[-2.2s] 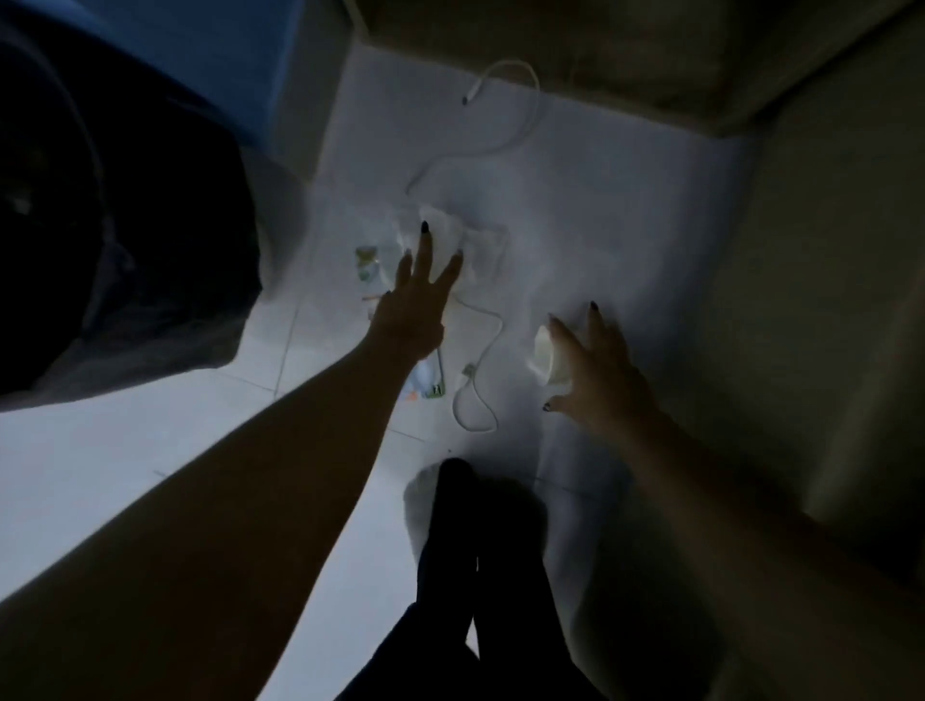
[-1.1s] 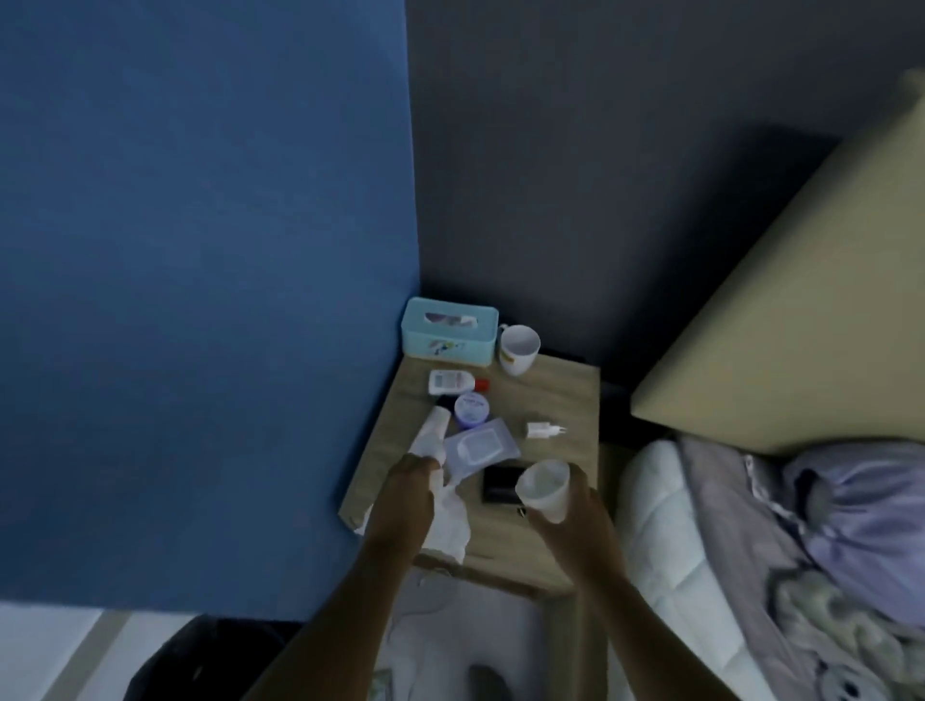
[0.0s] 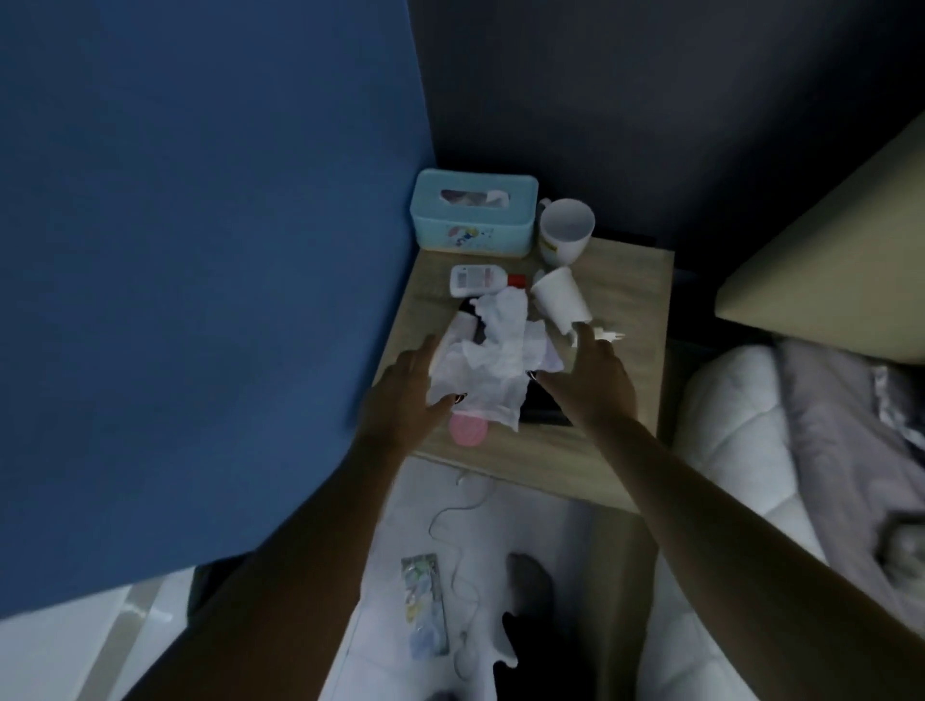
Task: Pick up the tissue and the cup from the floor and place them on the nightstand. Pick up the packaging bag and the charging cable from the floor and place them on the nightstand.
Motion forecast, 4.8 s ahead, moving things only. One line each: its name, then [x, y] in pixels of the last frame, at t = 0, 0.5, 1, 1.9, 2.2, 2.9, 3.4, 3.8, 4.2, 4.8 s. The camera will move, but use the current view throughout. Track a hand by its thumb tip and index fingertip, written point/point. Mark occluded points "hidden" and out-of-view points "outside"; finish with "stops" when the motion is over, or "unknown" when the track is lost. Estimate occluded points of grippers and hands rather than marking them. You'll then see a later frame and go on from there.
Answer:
colorful printed packaging bag: [423, 606] [423, 606] [423, 601] [392, 558] [413, 429] [415, 332] [440, 353] [429, 351] [426, 334] [423, 335]
white charging cable: [445, 543] [445, 543] [445, 543] [494, 663] [558, 579] [558, 294] [555, 315] [550, 318] [568, 341] [568, 341]
left hand: [459, 394]/[431, 331] [426, 618]/[400, 564] [438, 604]/[391, 584] [410, 613]/[399, 605] [419, 431]/[371, 393] [422, 305]/[390, 296] [451, 307]/[410, 298] [446, 292]/[417, 279] [405, 306]/[420, 311] [422, 346]/[427, 352]
right hand: [533, 370]/[574, 327] [455, 602]/[484, 557] [458, 611]/[467, 592] [511, 674]/[526, 659] [678, 457]/[662, 466] [648, 236]/[644, 248] [595, 265]/[607, 219] [593, 255]/[606, 230] [580, 221]/[590, 243] [517, 273]/[527, 282]

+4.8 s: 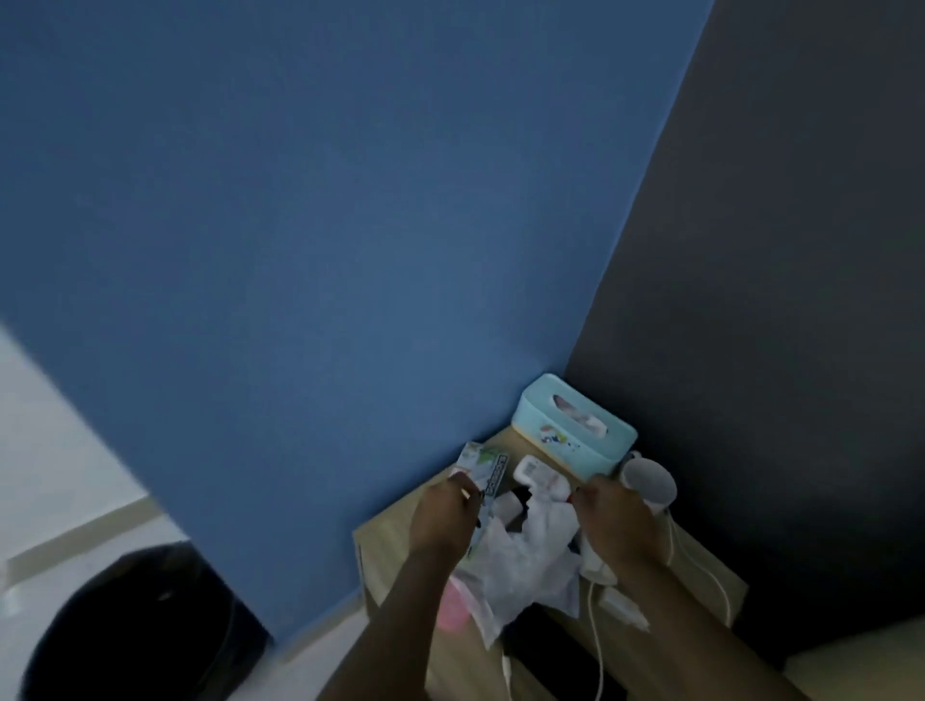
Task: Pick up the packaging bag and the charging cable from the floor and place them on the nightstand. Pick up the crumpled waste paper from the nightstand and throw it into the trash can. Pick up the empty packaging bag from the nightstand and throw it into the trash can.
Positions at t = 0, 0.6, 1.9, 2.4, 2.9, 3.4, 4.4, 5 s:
crumpled white tissue: [520, 561] [520, 561] [540, 545] outside outside [126, 660] [174, 670] [174, 670]
white paper cup: [596, 561] [596, 561] [585, 510] [381, 632] outside [148, 629] hidden hidden
left hand: [474, 490]/[473, 499] [534, 682]/[534, 684] [513, 544]/[518, 516] outside outside [80, 689]/[84, 667] [235, 646]/[218, 612] [397, 534]/[345, 528]
right hand: [587, 486]/[591, 501] [625, 626]/[628, 628] [572, 516]/[608, 492] [365, 649]/[404, 597] outside/[146, 690] [139, 657]/[156, 610] [261, 666]/[274, 628] [433, 516]/[463, 471]

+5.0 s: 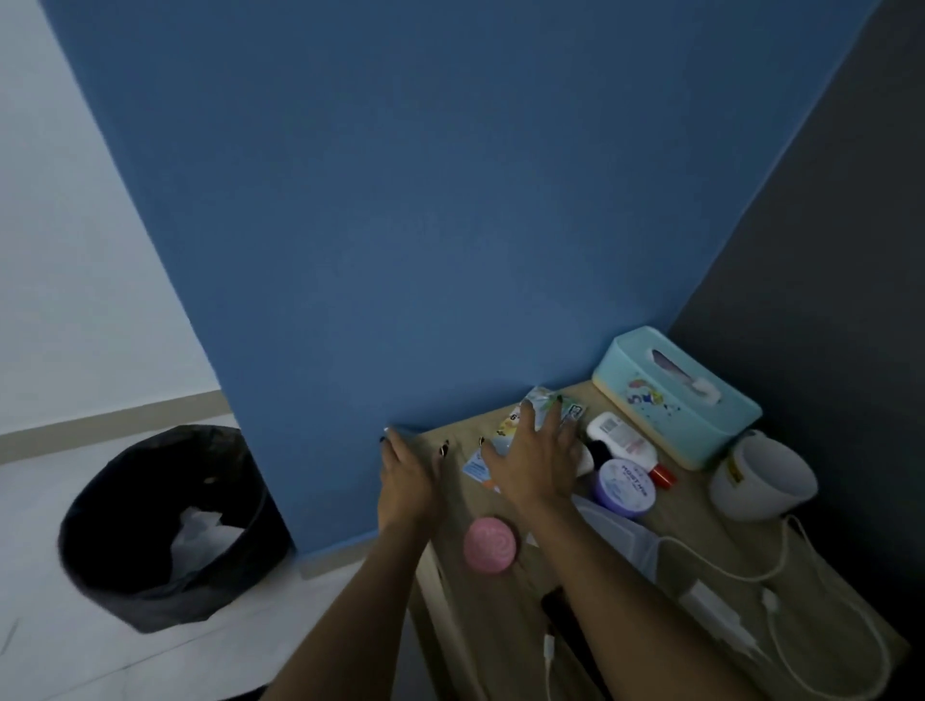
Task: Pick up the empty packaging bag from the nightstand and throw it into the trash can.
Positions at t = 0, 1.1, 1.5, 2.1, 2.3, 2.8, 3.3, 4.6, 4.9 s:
colorful printed packaging bag: [520, 431] [520, 449] [528, 440] [453, 418] [340, 475] [98, 514] [170, 500] [215, 522] [215, 522]
left hand: [440, 446]/[386, 428] [418, 446]/[398, 462] [416, 445]/[396, 461] [302, 477]/[284, 481] [136, 522]/[112, 536] outside [103, 540]/[46, 526] [94, 557]/[56, 522] [214, 598]/[174, 542]
right hand: [485, 440]/[530, 401] [483, 430]/[523, 400] [495, 431]/[511, 397] [484, 454]/[472, 419] [383, 520]/[353, 463] [129, 534]/[114, 497] [176, 505]/[164, 489] [254, 527]/[234, 492] [466, 605]/[464, 568]

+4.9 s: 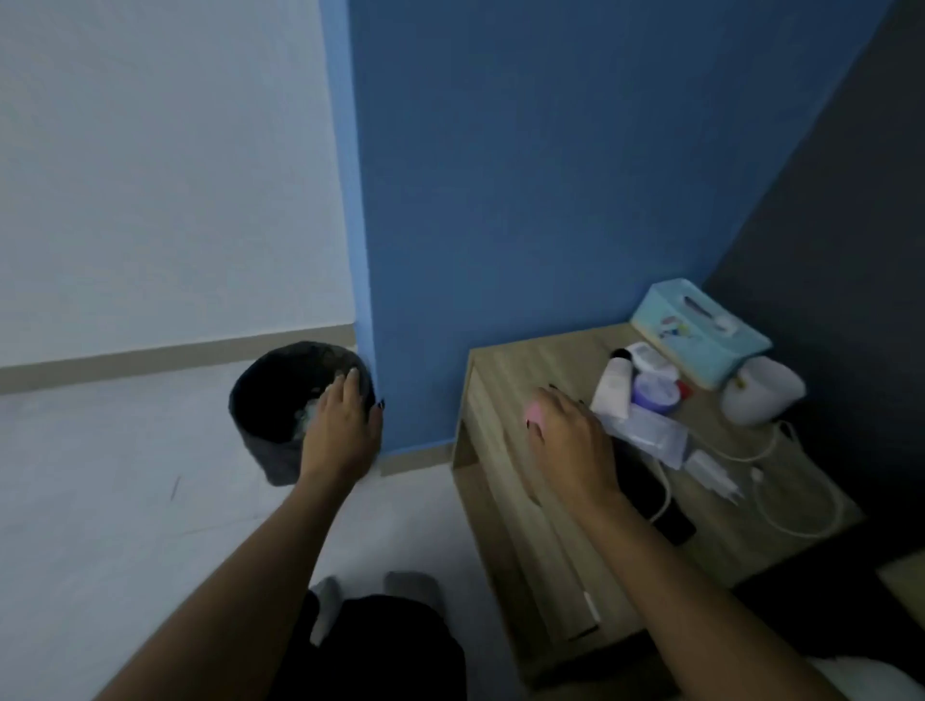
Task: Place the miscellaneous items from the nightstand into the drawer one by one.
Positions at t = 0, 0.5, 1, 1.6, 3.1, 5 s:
wooden nightstand drawer: [528, 506] [528, 506] [511, 520] [511, 517] [480, 520] [484, 515]
round pink tin: [533, 415] [533, 415] [533, 415] [533, 415] [533, 415] [434, 430]
left hand: [377, 403]/[349, 372] [525, 448]/[496, 412] [513, 443]/[491, 399] [522, 464]/[497, 412] [424, 493]/[402, 417] [398, 402]/[387, 392]
right hand: [537, 427]/[537, 406] [693, 519]/[714, 496] [713, 531]/[705, 521] [708, 528]/[703, 506] [707, 531]/[705, 514] [430, 438]/[433, 405]

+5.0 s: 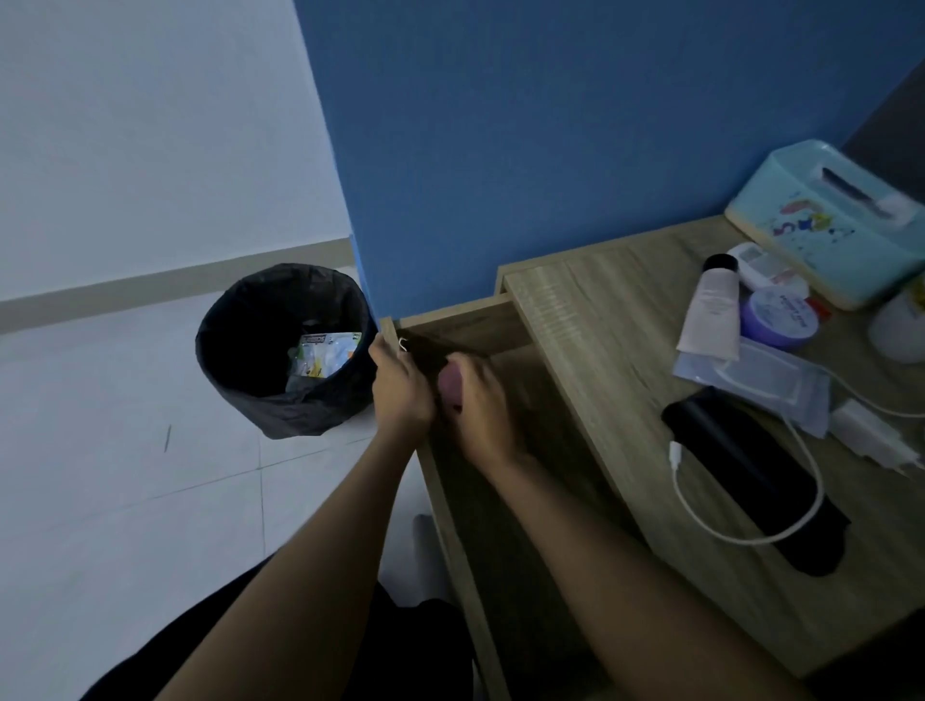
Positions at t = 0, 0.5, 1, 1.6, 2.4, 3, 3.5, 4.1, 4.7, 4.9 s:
long black case: [754, 478] [754, 478] [754, 478] [754, 478] [731, 435] [505, 374] [451, 462] [453, 467] [465, 479] [465, 479]
left hand: [400, 349]/[384, 334] [394, 348]/[385, 328] [393, 350]/[383, 330] [407, 353]/[406, 356] [409, 364]/[408, 364] [409, 358]/[416, 362] [407, 359]/[409, 367] [410, 360]/[409, 366] [403, 365]/[403, 379] [412, 375]/[402, 378]

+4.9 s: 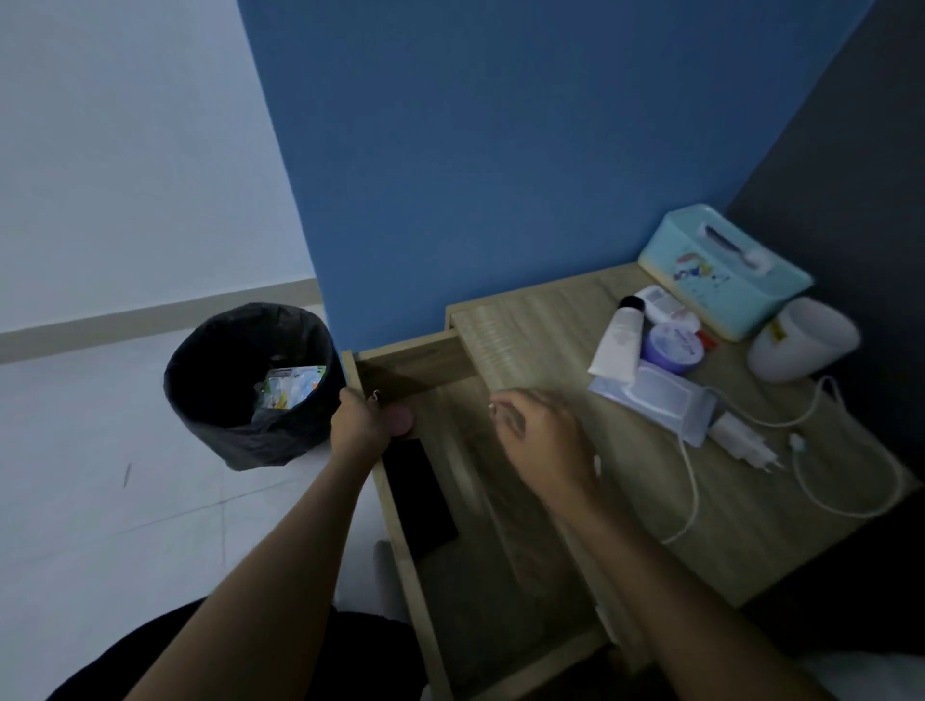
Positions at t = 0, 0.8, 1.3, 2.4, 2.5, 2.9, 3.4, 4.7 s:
pale purple wet wipes pack: [655, 397] [653, 388] [634, 394] [430, 405] [436, 413] [444, 422] [440, 415] [459, 413]
left hand: [370, 402]/[362, 405] [374, 409]/[363, 405] [375, 408]/[363, 406] [375, 406]/[365, 405] [375, 406]/[365, 403] [374, 402]/[364, 399] [374, 404]/[363, 398] [592, 420]/[544, 351]
right hand: [502, 412]/[494, 403] [629, 415]/[671, 385] [618, 426]/[658, 399] [417, 423]/[442, 385] [426, 426]/[446, 394] [430, 439]/[446, 416] [438, 440]/[448, 403] [643, 360]/[687, 323]

